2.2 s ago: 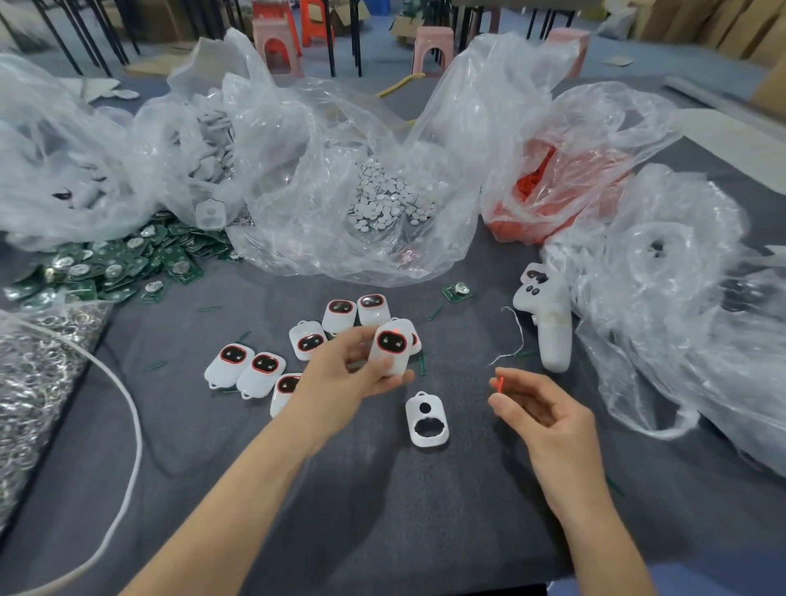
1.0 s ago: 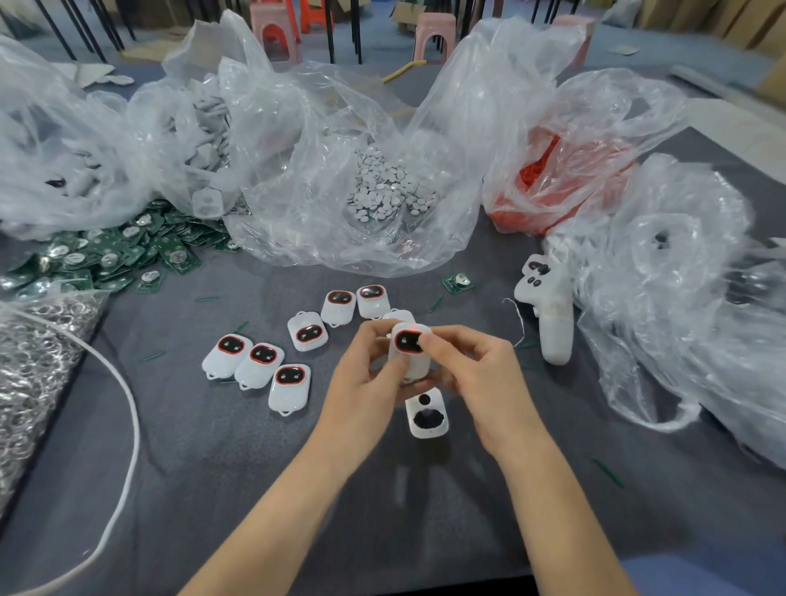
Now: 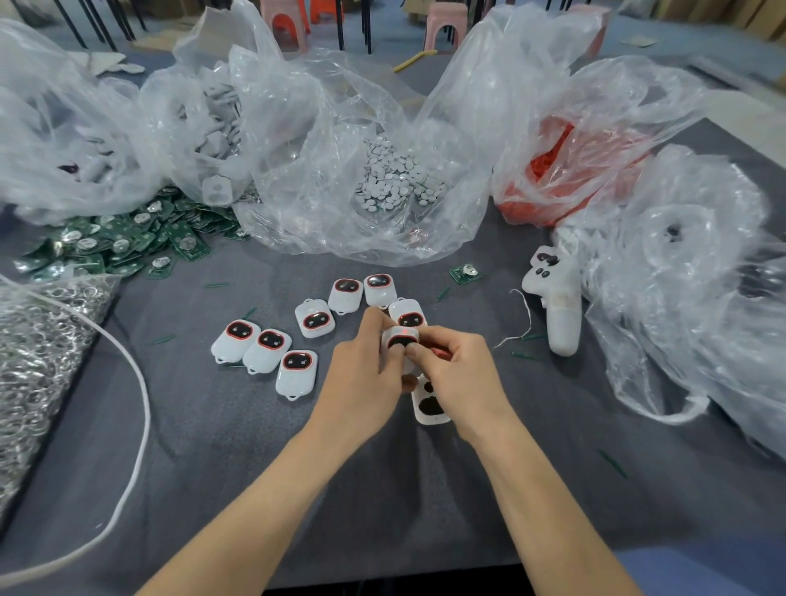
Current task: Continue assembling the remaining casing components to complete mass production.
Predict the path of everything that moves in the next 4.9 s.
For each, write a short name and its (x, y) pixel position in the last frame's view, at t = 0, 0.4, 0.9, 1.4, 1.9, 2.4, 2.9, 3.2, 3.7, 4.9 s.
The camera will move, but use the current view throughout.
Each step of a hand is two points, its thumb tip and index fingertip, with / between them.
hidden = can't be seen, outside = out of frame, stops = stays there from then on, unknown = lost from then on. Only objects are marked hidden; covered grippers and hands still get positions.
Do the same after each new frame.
assembled white robot-face tag: (400, 348) (404, 340) (406, 342) (407, 353) (418, 313) (410, 318) (381, 363) (381, 362) (462, 368) (612, 389)
red oval trim ring: (440, 354) (444, 351) (448, 347) hidden hidden hidden hidden hidden hidden (448, 398)
left hand: (395, 343)/(398, 338) (400, 335)/(414, 322) (398, 342)/(408, 331) (401, 342)/(405, 340) (417, 334)/(414, 317) (393, 323)/(397, 283) (373, 357)/(392, 327) (391, 375)/(408, 357) (449, 328)/(469, 324) (450, 421)/(453, 421)
right hand: (406, 347)/(389, 337) (410, 335)/(399, 328) (414, 334)/(400, 327) (412, 341)/(402, 340) (427, 323)/(426, 308) (424, 335)/(421, 308) (480, 338)/(463, 339) (485, 356)/(469, 355) (462, 365)/(460, 360) (489, 376)/(446, 350)

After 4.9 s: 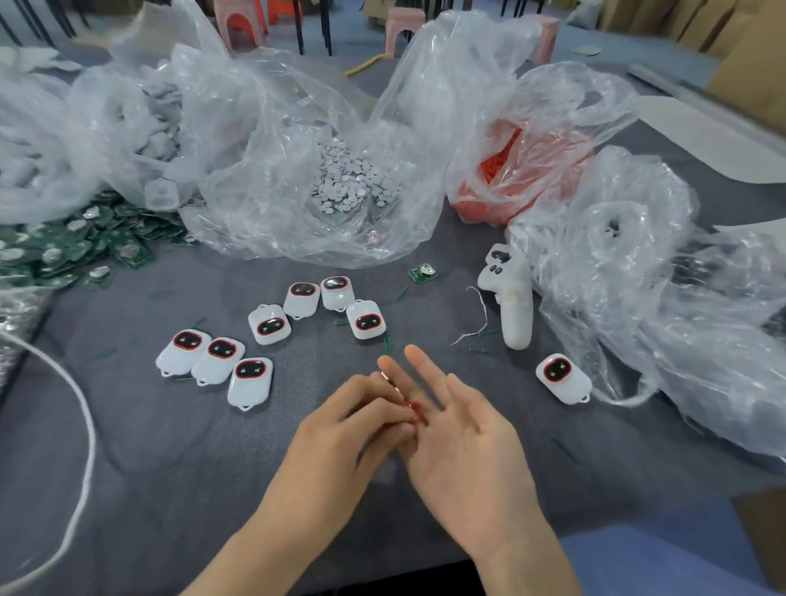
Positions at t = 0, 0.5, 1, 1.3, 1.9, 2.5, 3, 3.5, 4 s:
red oval trim ring: (404, 398) (389, 373) (396, 401) (394, 400) (392, 402) (396, 400) stops
left hand: (406, 421)/(410, 421) (374, 367)/(396, 366) (399, 417)/(390, 346) (395, 420)/(389, 354) (398, 415)/(391, 357) (398, 415)/(392, 358) (396, 416)/(391, 357) (391, 422)/(387, 415) (392, 422)/(393, 414)
right hand: (442, 373)/(401, 350) (391, 384)/(392, 360) (390, 405)/(382, 390) (390, 410)/(381, 397) (388, 412)/(383, 397) (390, 408)/(381, 393) (392, 416)/(389, 402) (399, 407)/(386, 390) (407, 403)/(412, 398)

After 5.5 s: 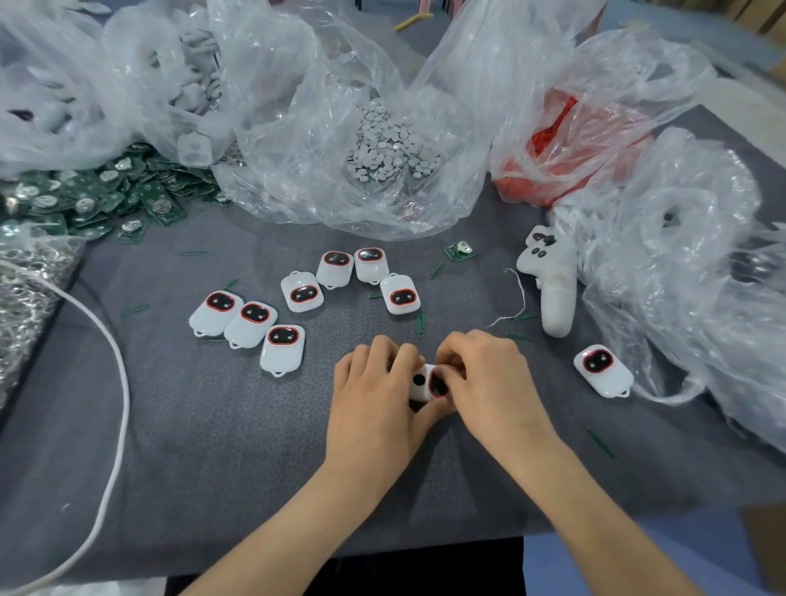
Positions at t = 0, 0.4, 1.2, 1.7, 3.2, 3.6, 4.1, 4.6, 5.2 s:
white front casing shell: (426, 382) (424, 383) (426, 384) (418, 371) (388, 364) (388, 364) (389, 373) stops
red oval trim ring: (437, 382) (436, 383) (434, 384) (425, 370) (404, 395) (403, 385) (403, 374) stops
left hand: (448, 400)/(412, 376) (451, 397)/(411, 378) (447, 396)/(417, 373) (430, 387)/(429, 351) (400, 397)/(416, 382) (412, 381)/(428, 305) (387, 385)/(396, 324) (384, 391)/(401, 357) (383, 391)/(393, 350)
right hand: (441, 355)/(436, 356) (440, 367)/(435, 367) (423, 365)/(433, 364) (432, 362)/(430, 350) (412, 406)/(406, 375) (400, 425)/(396, 390) (387, 384)/(401, 363) (390, 396)/(401, 372) (385, 394)/(398, 368)

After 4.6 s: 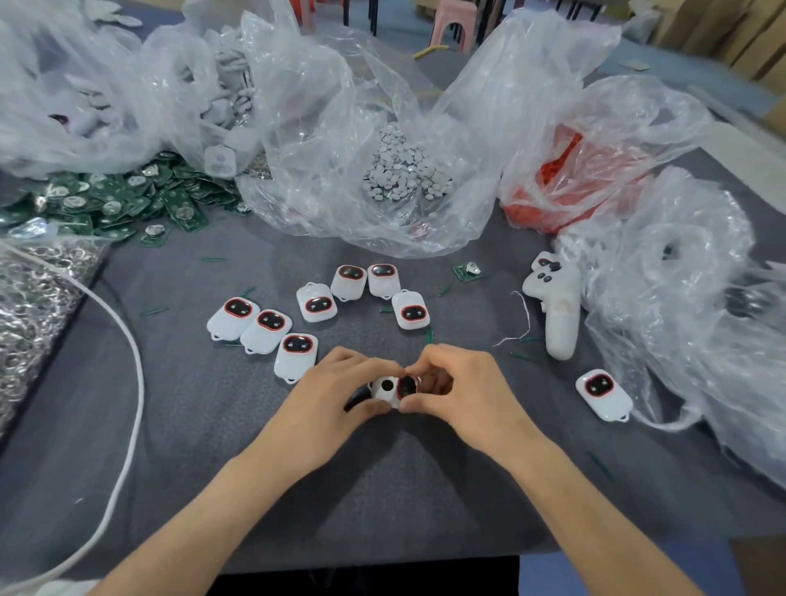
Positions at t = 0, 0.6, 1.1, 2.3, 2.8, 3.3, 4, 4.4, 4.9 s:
white front casing shell: (395, 387) (393, 385) (391, 387) (399, 391) (399, 392) (395, 394) (396, 394) (414, 348) (380, 323)
red oval trim ring: (407, 387) (405, 385) (403, 387) (400, 386) (400, 389) (401, 391) (399, 391) (393, 357) (385, 313)
left hand: (389, 403)/(407, 370) (389, 403)/(400, 363) (384, 405)/(402, 373) (388, 401)/(394, 394) (382, 405)/(394, 394) (387, 399)/(393, 383) (383, 403)/(391, 383) (411, 346)/(430, 335) (375, 293)/(405, 305)
right hand: (395, 408)/(407, 386) (390, 406)/(404, 381) (389, 406)/(404, 385) (406, 387)/(404, 375) (406, 389)/(403, 377) (409, 393)/(406, 384) (406, 418)/(397, 376) (472, 331)/(464, 302) (604, 187)/(587, 193)

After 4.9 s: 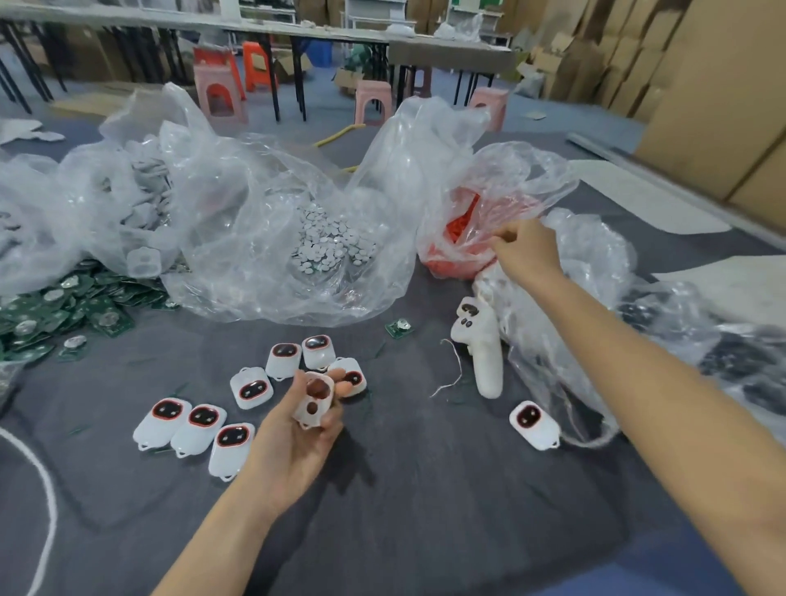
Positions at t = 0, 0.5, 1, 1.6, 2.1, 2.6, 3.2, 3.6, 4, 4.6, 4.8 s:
white front casing shell: (314, 399) (320, 398) (310, 406) (314, 404) (338, 412) (349, 420) (347, 418) (348, 417) (351, 423) (352, 442) (359, 435)
red oval trim ring: (318, 388) (321, 388) (312, 395) (316, 393) (338, 402) (344, 404) (352, 407) (352, 415) (353, 424) (354, 439) hidden
black oval face insert: hidden hidden hidden hidden (609, 283) (362, 401) (385, 403) (352, 406) (353, 418) (354, 439) (356, 439)
left hand: (306, 370)/(336, 376) (311, 387)/(334, 373) (306, 391)/(371, 385) (312, 387)/(376, 382) (335, 400)/(357, 385) (350, 413)/(363, 382) (351, 407)/(344, 406) (349, 413)/(356, 396) (347, 426)/(366, 401) (352, 440)/(351, 418) (356, 439)/(369, 421)
right hand: (498, 239)/(486, 245) (733, 367)/(725, 363) (623, 336)/(624, 337) (629, 337)/(629, 326) (612, 276)/(601, 270) (365, 417)/(367, 405) (373, 413)/(381, 393) (359, 409)/(364, 401) (366, 416)/(362, 397) (372, 437)/(369, 423) (374, 425)/(372, 421)

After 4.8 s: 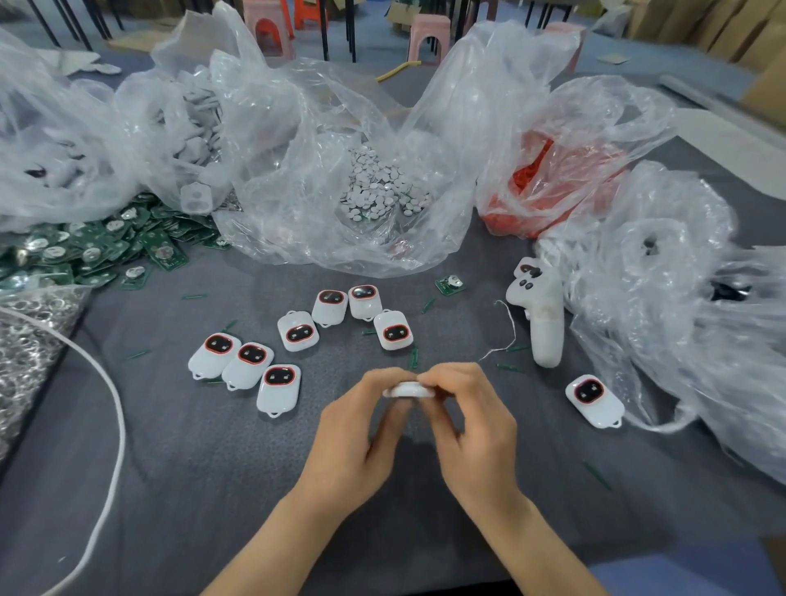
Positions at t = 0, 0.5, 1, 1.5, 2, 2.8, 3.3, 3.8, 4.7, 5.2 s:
white front casing shell: (409, 390) (402, 405) (402, 399) (370, 378) (356, 361) (372, 369) (385, 412) stops
black oval face insert: (404, 393) (406, 394) (403, 388) (375, 369) (359, 350) (367, 360) (376, 405) (376, 405) (377, 410) (376, 412)
small white round button: hidden hidden hidden hidden hidden (407, 277) (416, 374) (410, 381) (394, 413) (394, 411)
left hand: (403, 393)/(419, 376) (397, 380)/(410, 390) (395, 384)/(406, 388) (371, 365)/(381, 373) (359, 347)/(375, 342) (370, 360)/(365, 360) (375, 368)/(383, 351) (401, 374)/(411, 374) (390, 429)/(388, 400) (386, 433)/(378, 410)
right hand: (424, 380)/(421, 376) (405, 391)/(406, 387) (409, 383)/(407, 387) (406, 319)/(402, 312) (390, 207)/(381, 213) (407, 282)/(401, 277) (415, 376)/(414, 368) (416, 380)/(404, 383) (393, 417)/(404, 418) (395, 422)/(400, 414)

